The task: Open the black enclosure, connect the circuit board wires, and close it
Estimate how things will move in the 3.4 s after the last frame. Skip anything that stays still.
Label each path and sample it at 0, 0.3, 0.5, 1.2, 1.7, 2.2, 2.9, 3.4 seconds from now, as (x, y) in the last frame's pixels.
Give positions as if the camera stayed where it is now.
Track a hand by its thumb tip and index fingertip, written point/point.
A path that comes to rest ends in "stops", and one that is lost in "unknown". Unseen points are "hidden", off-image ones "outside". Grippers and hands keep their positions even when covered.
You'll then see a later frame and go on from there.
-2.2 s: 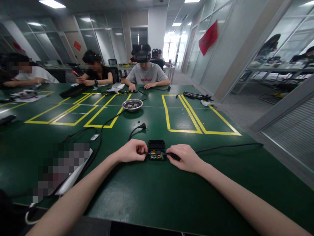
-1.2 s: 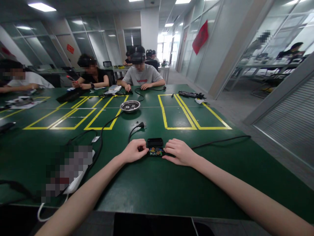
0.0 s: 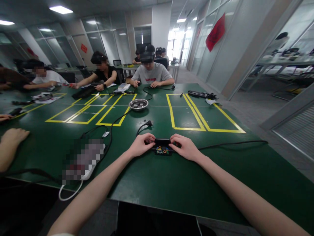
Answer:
black enclosure lid: (162, 142) (161, 143) (162, 144) (164, 148) (163, 150) (163, 149) stops
left hand: (154, 144)/(155, 140) (154, 144)/(155, 142) (154, 146)/(155, 143) (155, 151)/(158, 147) (155, 155)/(159, 148) (159, 155)/(158, 150) (164, 153)/(163, 147) (162, 147)/(159, 148)
right hand: (170, 144)/(172, 147) (169, 145)/(170, 147) (170, 146)/(170, 147) (172, 151)/(172, 151) (170, 155)/(170, 149) (168, 156)/(169, 151) (165, 152)/(164, 147) (165, 153)/(161, 143)

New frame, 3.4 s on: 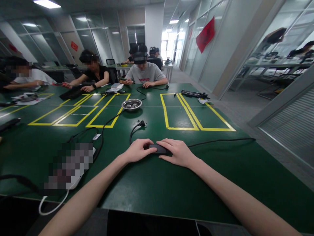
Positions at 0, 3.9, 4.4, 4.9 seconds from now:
black enclosure lid: (158, 148) hidden (168, 141) (162, 147)
black enclosure base: (158, 151) hidden (169, 147) (163, 160)
circuit board with power cable: hidden hidden (169, 142) (162, 151)
left hand: (157, 148)/(154, 149) (155, 152)/(157, 150) (157, 154)/(160, 144) (156, 157)/(160, 150)

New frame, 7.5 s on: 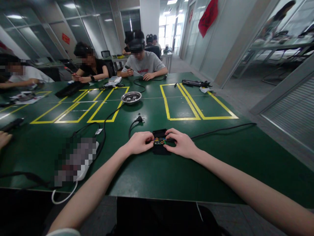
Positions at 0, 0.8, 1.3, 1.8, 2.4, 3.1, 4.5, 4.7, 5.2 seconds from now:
black enclosure lid: (159, 133) (159, 133) (159, 133) (159, 133) (161, 135) (160, 136) (163, 142) (162, 142) (164, 146)
left hand: (151, 143)/(152, 144) (155, 147)/(154, 147) (152, 143)/(153, 145) (152, 135)/(153, 131) (153, 135)/(152, 136) (151, 136)/(150, 138) (159, 143)/(158, 142) (163, 147)/(157, 143) (165, 154)/(155, 149)
right hand: (164, 145)/(166, 143) (170, 145)/(171, 149) (172, 144)/(171, 147) (170, 133)/(168, 131) (167, 137)/(170, 138) (167, 136)/(170, 141) (166, 144)/(165, 138) (165, 146)/(166, 143) (166, 153)/(170, 148)

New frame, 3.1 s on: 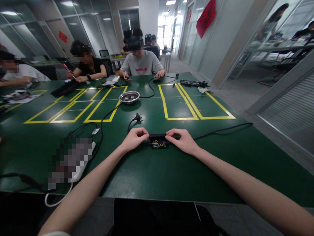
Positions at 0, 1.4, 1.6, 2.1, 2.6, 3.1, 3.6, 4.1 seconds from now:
black enclosure lid: (158, 136) (160, 142) (160, 142) (162, 146) (162, 142) (164, 141) (162, 140) (164, 146)
black enclosure base: (159, 146) (161, 146) (160, 146) (162, 150) (162, 145) (164, 144) (162, 144) (164, 150)
left hand: (149, 136)/(148, 138) (157, 143)/(156, 142) (161, 147)/(155, 143) (163, 154)/(152, 150) (162, 147)/(160, 143) (160, 148)/(166, 135) (162, 147)/(161, 138) (166, 154)/(161, 145)
right hand: (165, 136)/(168, 141) (164, 144)/(163, 138) (163, 146)/(164, 143) (164, 153)/(168, 148) (162, 148)/(161, 144) (166, 136)/(165, 143) (164, 145)/(162, 141) (166, 151)/(169, 147)

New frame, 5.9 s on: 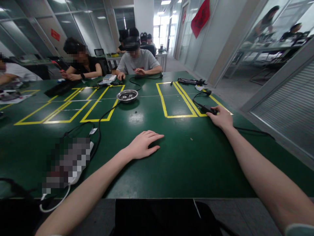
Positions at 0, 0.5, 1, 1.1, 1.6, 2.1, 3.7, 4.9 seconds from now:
black enclosure lid: (212, 110) (213, 109) (213, 109) (214, 109) (214, 108) (214, 108) (209, 110) (158, 130)
black enclosure base: (212, 113) (213, 112) (210, 115) (211, 114) (212, 114) (212, 113) (209, 114) (164, 154)
circuit board with power cable: hidden hidden (209, 112) (208, 111) (211, 110) (212, 110) (210, 111) (168, 136)
left hand: (159, 146)/(164, 137) (158, 145)/(164, 137) (158, 145)/(164, 138) (158, 145)/(164, 138) (158, 146)/(163, 141) (158, 146)/(163, 142) (158, 146)/(162, 144) (157, 150)/(160, 133)
right hand: (205, 113)/(208, 111) (210, 109)/(210, 108) (215, 108)/(214, 108) (212, 109)/(215, 108) (207, 113)/(211, 108) (208, 113)/(211, 107) (205, 114)/(209, 112) (169, 138)/(175, 137)

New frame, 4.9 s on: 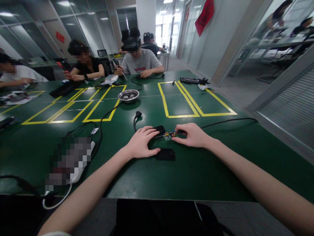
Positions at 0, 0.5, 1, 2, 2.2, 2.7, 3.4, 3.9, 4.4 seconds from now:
black enclosure base: (165, 154) (162, 147) (162, 143) (162, 142) (162, 142) (161, 139) (161, 139) (159, 136) (159, 135)
circuit board with power cable: (169, 136) (159, 138) (160, 136) (161, 137) (161, 140) (161, 136) (160, 136) (159, 134) (159, 133)
left hand: (158, 150)/(161, 133) (154, 143)/(159, 136) (155, 139)/(158, 133) (150, 136)/(150, 138) (150, 139)/(151, 140) (152, 137)/(153, 137) (151, 137)/(153, 138) (149, 134)/(150, 136) (150, 134)/(149, 138)
right hand: (170, 138)/(176, 137) (163, 139)/(167, 140) (162, 140)/(161, 132) (173, 131)/(176, 135) (172, 133)/(175, 137) (171, 137)/(169, 136) (170, 134)/(169, 138) (167, 132)/(166, 135) (167, 132)/(167, 135)

